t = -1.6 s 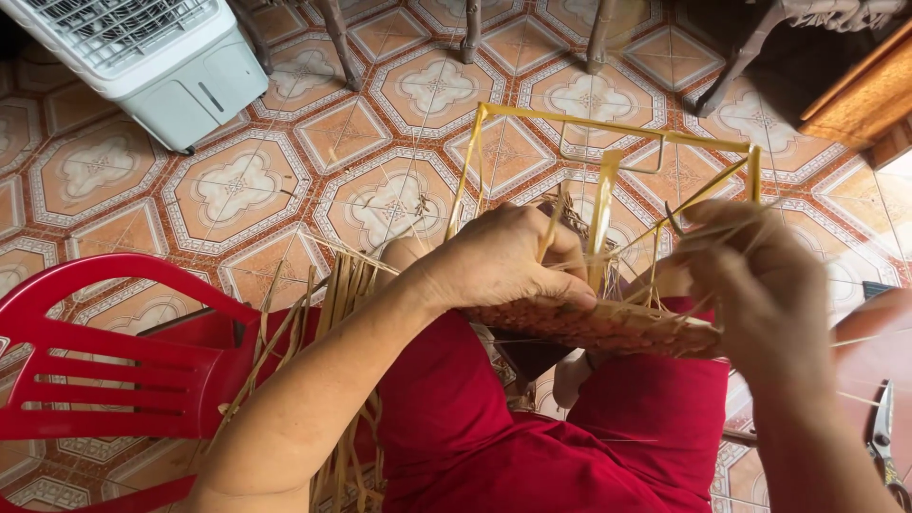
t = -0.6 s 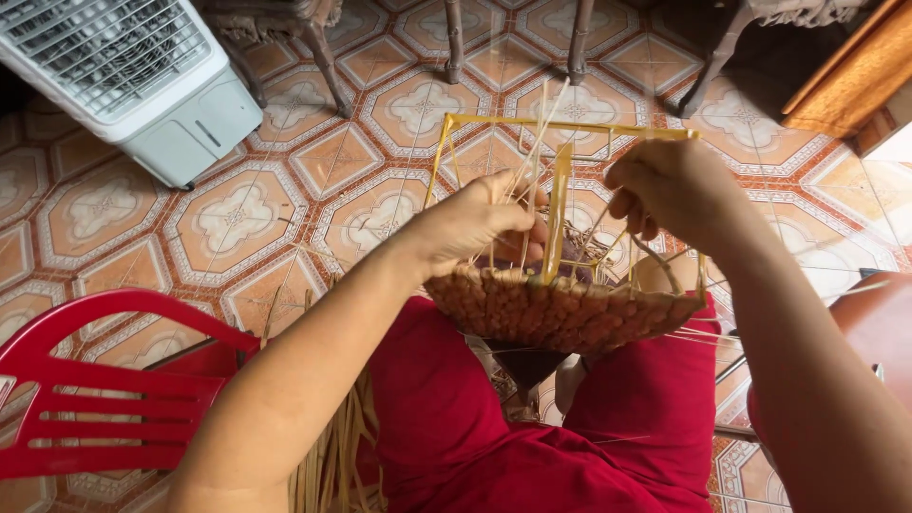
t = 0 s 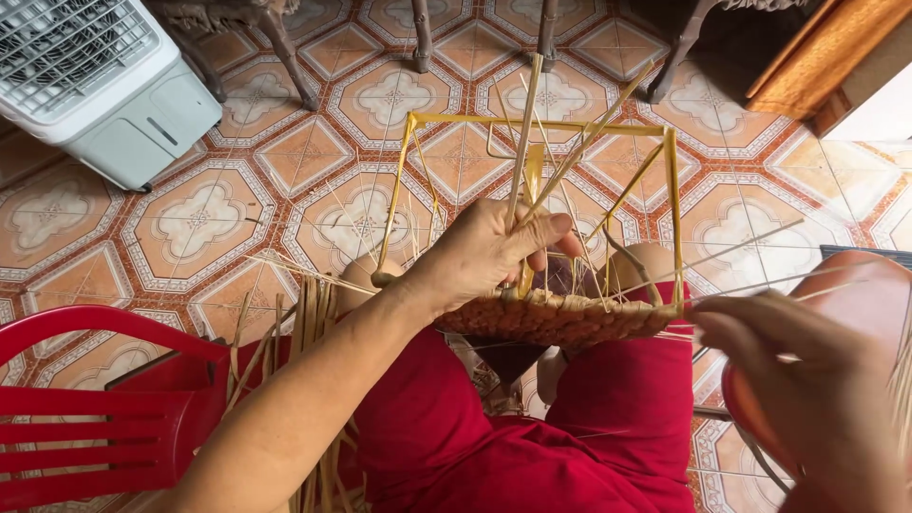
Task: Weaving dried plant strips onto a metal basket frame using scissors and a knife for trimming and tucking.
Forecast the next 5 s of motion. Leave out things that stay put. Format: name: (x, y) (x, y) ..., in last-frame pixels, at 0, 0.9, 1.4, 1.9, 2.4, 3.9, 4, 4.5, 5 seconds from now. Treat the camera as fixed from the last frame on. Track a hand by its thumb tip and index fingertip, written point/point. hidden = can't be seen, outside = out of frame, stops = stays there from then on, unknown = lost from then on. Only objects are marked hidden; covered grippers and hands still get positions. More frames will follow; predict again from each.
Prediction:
yellow metal basket frame with woven strips: (542, 239) (543, 252) (542, 255) (544, 253) (525, 252) (527, 256) (527, 256) (522, 252) (521, 260)
left hand: (565, 221)/(567, 257) (549, 293)/(559, 262) (542, 301)/(552, 248) (551, 304)/(570, 251) (569, 285)/(546, 270) (604, 290)/(597, 263) (613, 302)/(610, 272) (601, 267)/(607, 244) (608, 279)/(592, 260)
right hand: (696, 308)/(689, 286) (643, 276)/(616, 288) (680, 287)/(648, 315) (699, 288)/(666, 322) (586, 206)/(586, 224) (602, 269)/(607, 289) (613, 267)/(610, 290) (741, 298)/(680, 313) (680, 274)/(638, 266)

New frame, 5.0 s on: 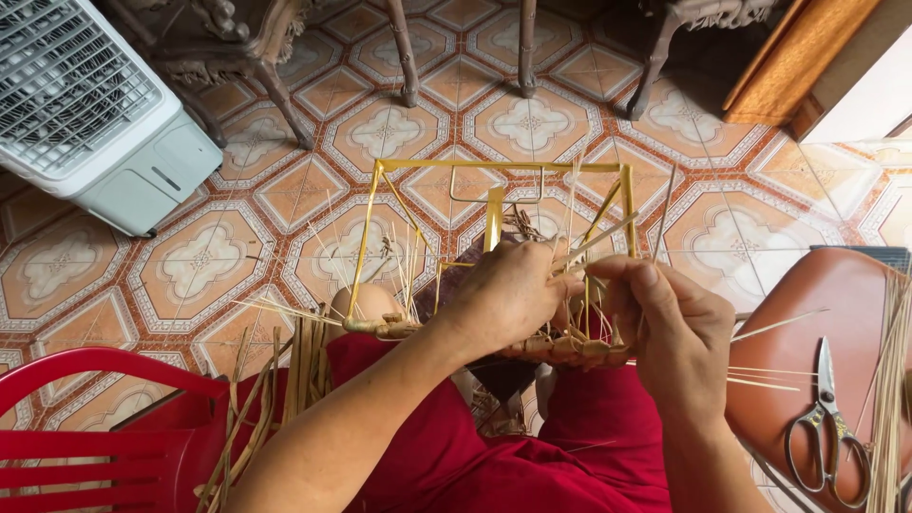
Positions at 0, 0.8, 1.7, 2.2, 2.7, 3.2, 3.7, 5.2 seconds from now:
yellow metal basket frame with woven strips: (496, 268) (495, 256) (496, 254) (494, 251) (500, 244) (487, 224) (443, 191) (542, 286)
left hand: (579, 283)/(566, 265) (567, 245)/(554, 209) (570, 210)/(568, 199) (582, 209)/(583, 186) (588, 202)/(568, 175) (652, 367)/(640, 314) (440, 126)/(437, 142) (383, 358)/(375, 328)
right hand: (641, 273)/(605, 268) (612, 268)/(590, 263) (568, 278)/(576, 239) (570, 246)/(569, 254) (638, 362)/(648, 319) (599, 305)/(622, 269) (582, 348)/(578, 327) (677, 345)/(690, 316)

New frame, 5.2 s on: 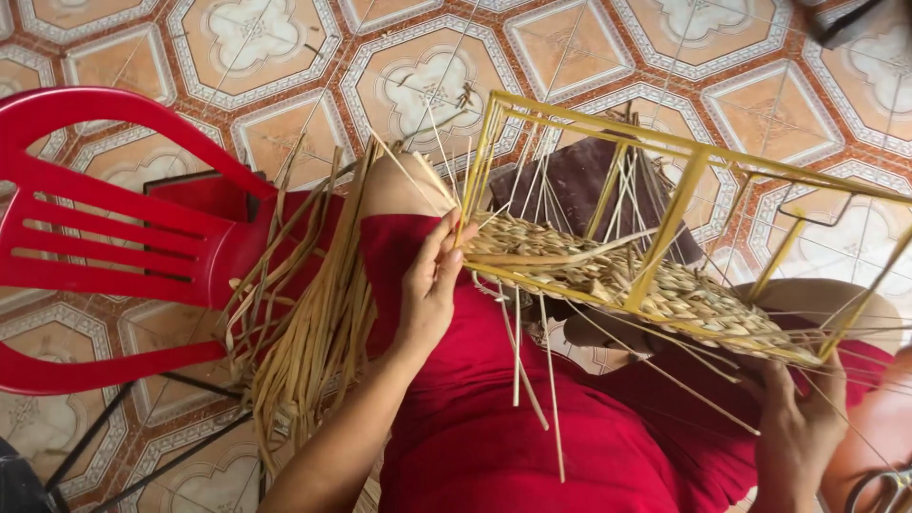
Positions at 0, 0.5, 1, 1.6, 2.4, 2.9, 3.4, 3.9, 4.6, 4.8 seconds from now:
yellow metal basket frame with woven strips: (670, 242) (652, 223) (663, 221) (680, 234) (684, 236) (691, 237) (686, 243) (686, 242) (693, 240) (674, 247)
left hand: (455, 251)/(454, 213) (476, 279)/(480, 244) (490, 246)/(488, 229) (494, 249)/(491, 238) (524, 275)/(520, 242) (545, 236)/(534, 235) (554, 257)/(551, 243) (581, 271)/(584, 253) (590, 258)/(590, 260) (579, 257)/(572, 262)
right hand: (776, 360)/(808, 337) (764, 380)/(780, 356) (561, 395)/(550, 366) (518, 265)/(527, 265) (533, 248)/(536, 254) (562, 336)/(560, 332) (575, 253)/(582, 255) (593, 252)/(608, 260) (615, 284)/(631, 273) (603, 237)/(603, 242)

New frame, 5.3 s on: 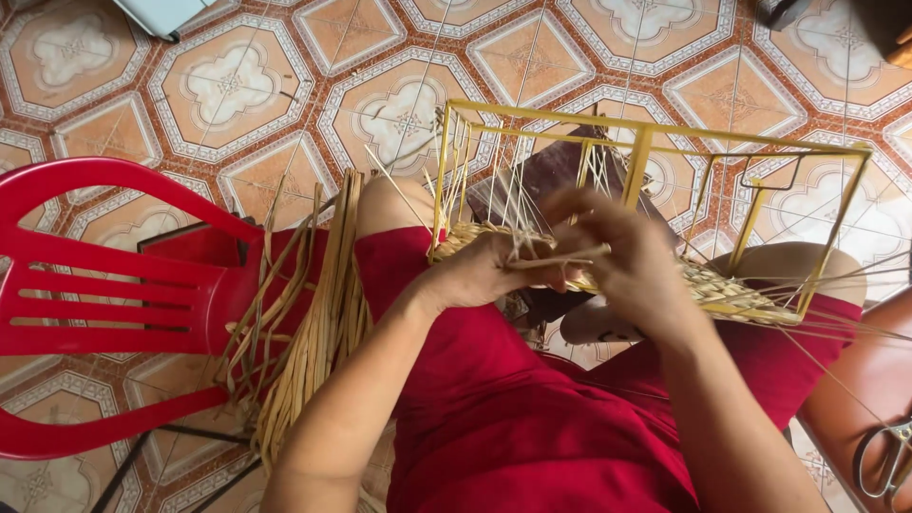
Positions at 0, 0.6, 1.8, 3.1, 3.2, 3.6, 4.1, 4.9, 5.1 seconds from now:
left hand: (561, 288)/(556, 281) (555, 289)/(542, 266) (553, 289)/(552, 267) (553, 211)/(557, 228) (539, 203)/(552, 222) (554, 230)/(566, 208) (481, 263)/(486, 234) (458, 308)/(452, 294) (615, 362)/(619, 321)
right hand: (569, 232)/(559, 220) (577, 285)/(566, 248) (584, 295)/(606, 294) (617, 343)/(612, 330) (617, 349)/(609, 336) (573, 308)/(588, 268) (509, 258)/(516, 245) (716, 340)/(721, 326) (677, 415)/(679, 364)

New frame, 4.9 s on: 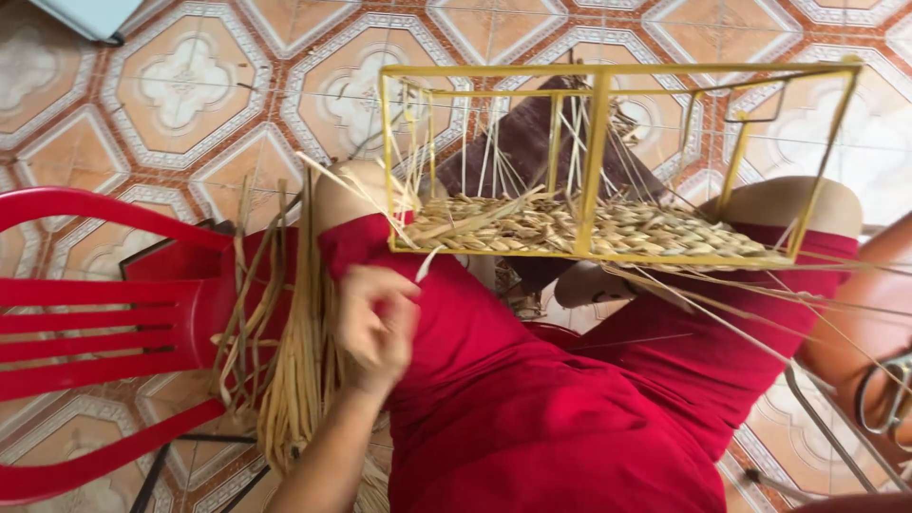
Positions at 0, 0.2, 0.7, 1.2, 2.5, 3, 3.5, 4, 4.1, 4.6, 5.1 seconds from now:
yellow metal basket frame with woven strips: (598, 174) (598, 174) (598, 178) (584, 176) (572, 176) (571, 178) (566, 172) (570, 173) (568, 175) (572, 181) (579, 180)
left hand: (423, 301)/(415, 288) (592, 337)/(591, 295) (624, 238)/(620, 237) (614, 233)/(611, 234) (643, 251)/(629, 235) (665, 224)/(662, 222) (676, 229)/(675, 231) (677, 228)/(679, 229) (676, 229)/(675, 232) (693, 277)/(691, 247) (712, 282)/(720, 266)
right hand: (698, 300)/(704, 285) (664, 382)/(663, 330) (638, 241)/(643, 230) (622, 210)/(629, 202) (675, 220)/(692, 197) (694, 209)/(708, 196) (721, 308)/(714, 294) (712, 215)/(721, 210) (707, 215)/(715, 209) (730, 256)/(714, 248) (757, 274)/(733, 268)

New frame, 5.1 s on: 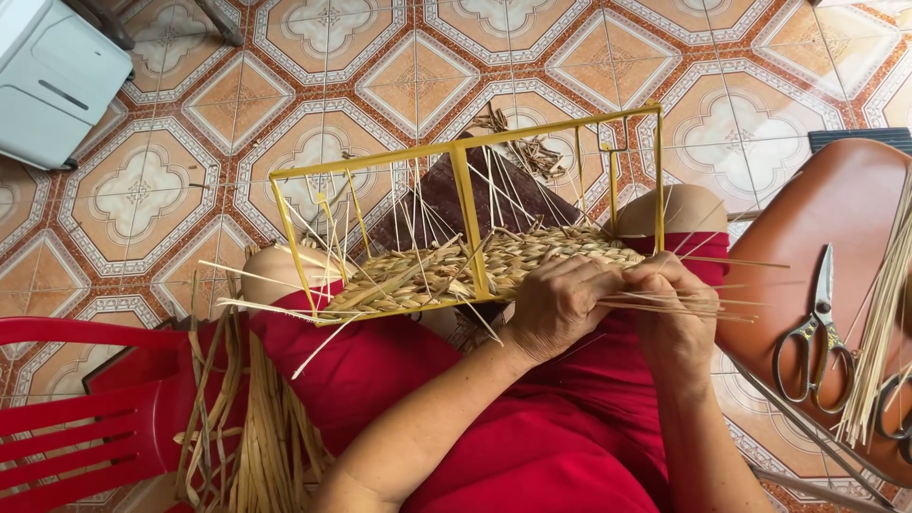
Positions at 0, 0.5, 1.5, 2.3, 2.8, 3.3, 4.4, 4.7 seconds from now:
left hand: (623, 292)/(623, 277) (618, 275)/(601, 268) (607, 250)/(601, 248) (643, 297)/(649, 280) (640, 261)/(614, 254) (602, 233)/(611, 236) (621, 308)/(614, 281) (611, 296)/(599, 265)
right hand: (655, 278)/(636, 276) (605, 209)/(599, 206) (624, 200)/(630, 181) (676, 274)/(674, 270) (625, 178)/(629, 174) (654, 219)/(636, 194) (610, 347)/(570, 313) (643, 295)/(619, 275)

